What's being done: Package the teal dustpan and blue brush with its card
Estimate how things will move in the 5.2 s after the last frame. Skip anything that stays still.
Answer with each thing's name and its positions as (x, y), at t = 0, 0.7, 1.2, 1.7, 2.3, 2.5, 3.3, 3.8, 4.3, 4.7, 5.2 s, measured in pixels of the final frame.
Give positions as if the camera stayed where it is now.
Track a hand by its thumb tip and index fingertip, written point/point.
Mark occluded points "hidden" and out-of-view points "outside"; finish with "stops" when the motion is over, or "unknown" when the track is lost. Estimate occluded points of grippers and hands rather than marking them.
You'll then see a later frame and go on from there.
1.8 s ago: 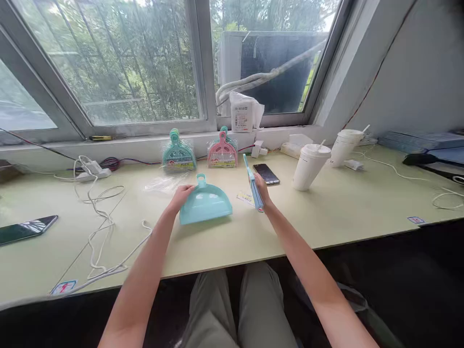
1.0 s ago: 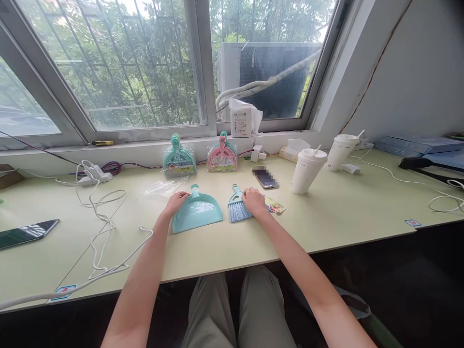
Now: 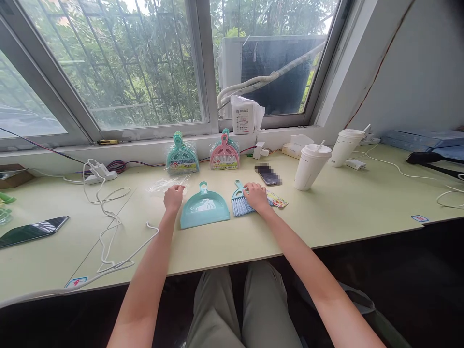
teal dustpan: (204, 209) (207, 210) (214, 201) (234, 201) (240, 197) (241, 194) (244, 200) (245, 200) (240, 202) (220, 189) (213, 189)
blue-bristled hand brush: (241, 201) (241, 209) (246, 204) (241, 203) (244, 198) (244, 195) (247, 199) (248, 201) (242, 203) (221, 189) (214, 189)
colorful product card: (277, 200) (277, 200) (277, 200) (277, 200) (277, 200) (277, 200) (277, 200) (277, 200) (277, 200) (276, 198) (250, 191)
left hand: (182, 188)/(186, 188) (201, 194)/(199, 198) (198, 195)/(196, 204) (222, 206)/(223, 192) (221, 205)/(225, 195) (224, 207)/(228, 196) (222, 205)/(229, 199) (220, 203)/(231, 203) (222, 191)/(226, 187) (216, 195)/(211, 187) (209, 193)/(204, 186)
right hand: (245, 190)/(245, 189) (238, 197)/(239, 192) (243, 193)/(243, 189) (233, 198)/(232, 194) (236, 197)/(233, 193) (240, 197)/(235, 192) (239, 200)/(234, 189) (238, 201)/(233, 195) (236, 190)/(238, 186) (255, 188)/(254, 185) (251, 192)/(249, 189)

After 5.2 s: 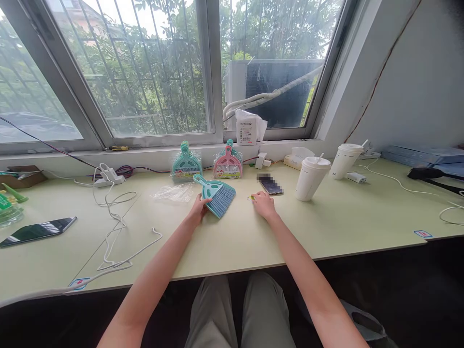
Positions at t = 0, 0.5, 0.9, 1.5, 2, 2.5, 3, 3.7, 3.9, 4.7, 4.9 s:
teal dustpan: (217, 196) (219, 197) (231, 204) (229, 201) (224, 193) (226, 192) (230, 192) (229, 203) (231, 197) (224, 192) (228, 189)
blue-bristled hand brush: (218, 196) (220, 197) (230, 201) (228, 197) (221, 190) (223, 190) (227, 190) (226, 202) (228, 195) (223, 190) (226, 186)
colorful product card: (253, 198) (244, 217) (241, 204) (235, 207) (229, 196) (232, 196) (237, 194) (235, 202) (237, 198) (232, 196) (233, 193)
clear plastic bag: (174, 193) (174, 193) (174, 193) (174, 193) (174, 193) (174, 193) (174, 193) (182, 199) (186, 196) (190, 179) (208, 179)
left hand: (213, 199)/(208, 193) (215, 200)/(210, 193) (225, 205)/(225, 198) (225, 208)/(223, 196) (222, 202)/(220, 191) (223, 203)/(219, 192) (196, 196)/(195, 191) (193, 200)/(196, 202) (192, 196)/(195, 197) (196, 185)/(189, 184) (210, 188)/(214, 186)
right hand: (253, 200)/(252, 198) (248, 203)/(251, 202) (247, 191)/(250, 194) (244, 193)/(248, 192) (235, 196)/(230, 195) (234, 199)/(232, 195) (238, 197)/(239, 194) (237, 204)/(238, 201) (238, 200)/(239, 196) (233, 198)/(235, 194) (234, 197)/(236, 193)

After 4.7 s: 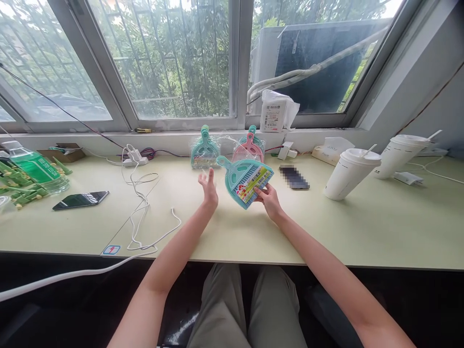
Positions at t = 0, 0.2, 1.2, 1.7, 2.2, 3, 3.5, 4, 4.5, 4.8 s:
teal dustpan: (245, 180) (249, 177) (248, 175) (243, 177) (245, 178) (236, 185) (234, 190) (237, 188) (249, 175) (255, 172)
blue-bristled hand brush: (244, 178) (247, 174) (246, 171) (242, 172) (243, 174) (232, 182) (230, 186) (234, 185) (247, 172) (253, 169)
colorful product card: (253, 185) (255, 182) (258, 177) (256, 179) (257, 179) (253, 180) (246, 191) (248, 187) (256, 181) (261, 178)
clear plastic bag: (212, 163) (232, 164) (239, 162) (234, 167) (238, 169) (234, 175) (231, 184) (235, 182) (251, 171) (255, 168)
left hand: (216, 170)/(209, 169) (230, 174)/(234, 173) (249, 185)/(243, 174) (246, 189)/(250, 189) (245, 193)/(253, 192) (247, 192)/(260, 179) (238, 187)/(244, 177) (247, 186)/(242, 179) (245, 184)/(241, 178) (257, 193)/(253, 183)
right hand: (255, 187)/(256, 184) (256, 186)/(257, 182) (256, 186)/(257, 181) (253, 188)/(253, 184) (253, 188)/(254, 184) (248, 193)/(247, 185) (246, 196)/(245, 188) (249, 193)/(250, 184) (260, 185)/(260, 181) (263, 183)/(264, 179)

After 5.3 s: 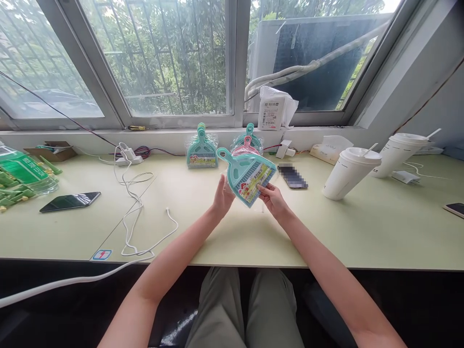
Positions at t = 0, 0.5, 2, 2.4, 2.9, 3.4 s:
teal dustpan: (247, 175) (250, 173) (247, 191) (253, 180) (256, 176) (241, 165)
blue-bristled hand brush: (245, 172) (248, 170) (246, 186) (253, 175) (256, 171) (242, 161)
colorful product card: (254, 182) (256, 180) (250, 197) (252, 185) (255, 184) (241, 171)
clear plastic bag: (247, 175) (250, 173) (247, 191) (253, 180) (256, 176) (241, 165)
left hand: (227, 175)/(240, 171) (236, 180)/(246, 175) (237, 199)/(243, 196) (247, 200)/(231, 172) (240, 187)/(242, 182) (228, 174)/(226, 171)
right hand: (259, 185)/(258, 180) (261, 184)/(260, 179) (258, 191)/(260, 185) (263, 187)/(272, 175) (265, 186)/(272, 175) (251, 174)/(258, 167)

